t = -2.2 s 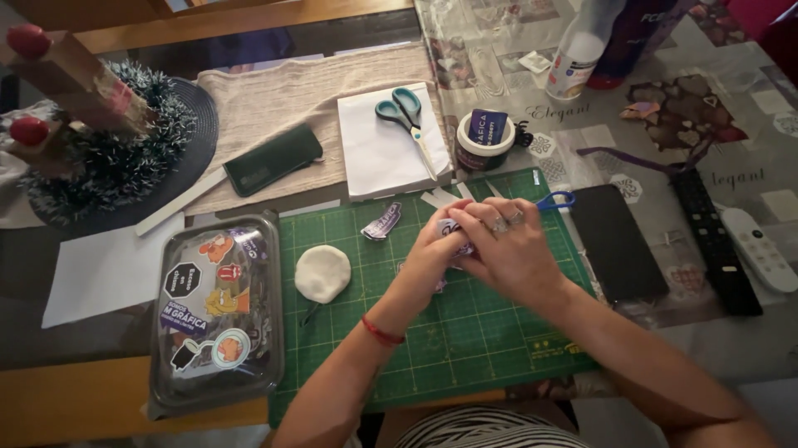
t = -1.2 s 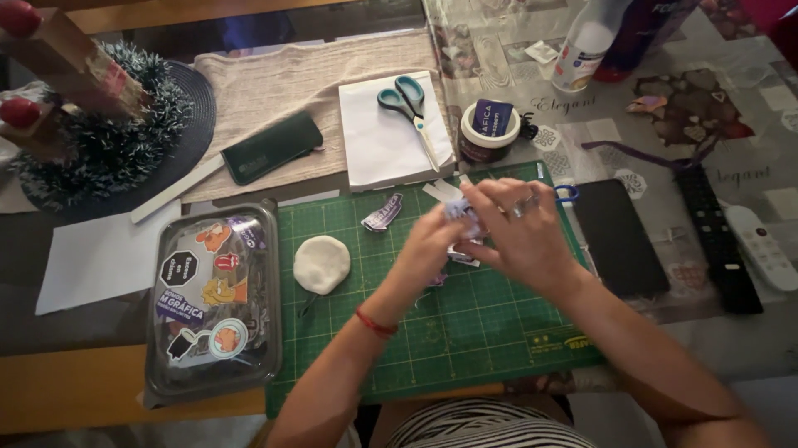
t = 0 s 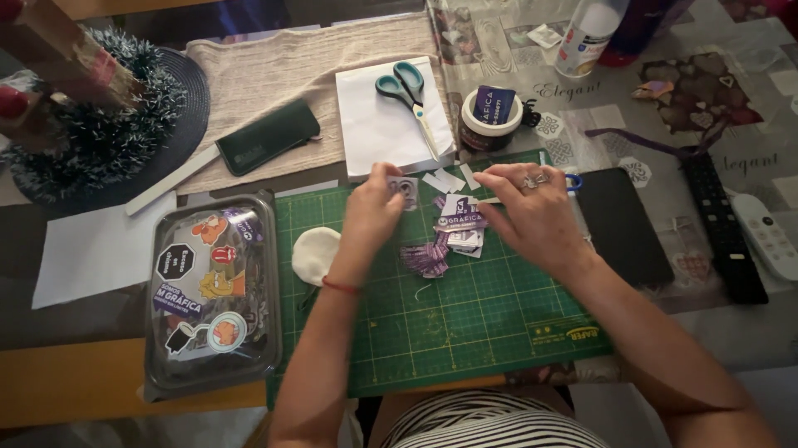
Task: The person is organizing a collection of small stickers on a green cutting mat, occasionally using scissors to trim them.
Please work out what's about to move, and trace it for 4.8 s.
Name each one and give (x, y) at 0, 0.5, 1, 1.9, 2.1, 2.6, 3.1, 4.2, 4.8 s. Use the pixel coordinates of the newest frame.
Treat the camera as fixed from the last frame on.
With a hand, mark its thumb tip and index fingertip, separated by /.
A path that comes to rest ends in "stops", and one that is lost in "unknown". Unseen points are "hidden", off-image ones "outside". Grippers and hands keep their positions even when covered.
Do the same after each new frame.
blue-handled scissors: (561, 185) (563, 183) (518, 198) (527, 185) (524, 183) (521, 182) (521, 181) (575, 212) (575, 212)
curled stack of purple stickers: (378, 204) (378, 204) (378, 204) (378, 204) (378, 204) (378, 204) (366, 191) (351, 203) (351, 203)
white paper scraps: (448, 180) (448, 180) (448, 180) (448, 180) (448, 180) (448, 180) (448, 180) (448, 180) (467, 177)
left hand: (402, 199)/(401, 179) (414, 206)/(409, 187) (397, 201)/(388, 185) (398, 201)/(389, 186) (382, 194)/(386, 181) (370, 207)/(352, 182) (365, 220)/(358, 211) (409, 210)/(426, 195) (433, 201)/(459, 163)
right hand: (479, 206)/(479, 179) (482, 202)/(482, 179) (508, 183)/(501, 164) (540, 190)/(537, 185) (537, 191)/(528, 179) (535, 192)/(525, 177) (532, 195)/(524, 178) (498, 191)/(486, 183) (492, 185)/(489, 167)

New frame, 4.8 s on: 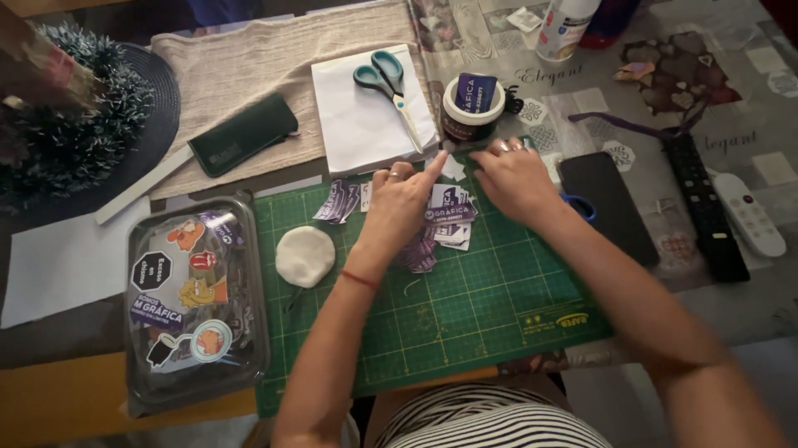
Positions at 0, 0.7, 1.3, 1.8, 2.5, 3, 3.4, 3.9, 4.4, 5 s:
purple M Gráfica sticker: (450, 213) (450, 213) (453, 185) (464, 179) (524, 115) (492, 97) (471, 85) hidden hidden hidden
left hand: (419, 194)/(443, 154) (410, 200)/(417, 189) (399, 188)/(405, 182) (439, 193)/(439, 194) (422, 184)/(423, 189) (418, 182)/(421, 185) (419, 184)/(421, 187) (420, 191)/(420, 189) (412, 220)/(414, 219) (426, 239)/(423, 241)
right hand: (478, 175)/(474, 156) (463, 180)/(465, 173) (469, 196)/(475, 193) (487, 179)/(493, 175) (550, 108)/(539, 108) (494, 85)/(475, 64) (489, 68)/(483, 63) (480, 89)/(476, 43) (503, 84)/(496, 71) (457, 212)/(450, 178)

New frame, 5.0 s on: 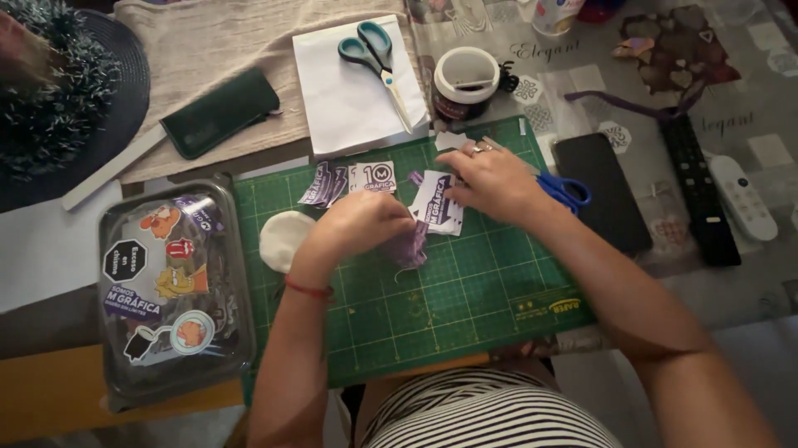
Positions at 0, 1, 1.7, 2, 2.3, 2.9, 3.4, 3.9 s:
white M Gráfica arrow sticker: (436, 199) (459, 208) (446, 218) (450, 214) (452, 209) (452, 209) (450, 214) (462, 219)
small purple sticker: (415, 178) (421, 182) (421, 185) (420, 185) (415, 175) (379, 239) hidden hidden
left hand: (416, 225)/(413, 227) (411, 184)/(417, 171) (418, 193)/(408, 183) (414, 191)/(413, 163) (402, 184)/(408, 162) (375, 233)/(374, 233) (413, 213)/(412, 205) (420, 207)/(426, 191)
right hand: (449, 196)/(441, 161) (482, 211)/(483, 191) (461, 201)/(449, 179) (462, 194)/(458, 174) (473, 184)/(471, 157) (476, 181)/(473, 151) (466, 208)/(458, 167) (481, 216)/(474, 190)

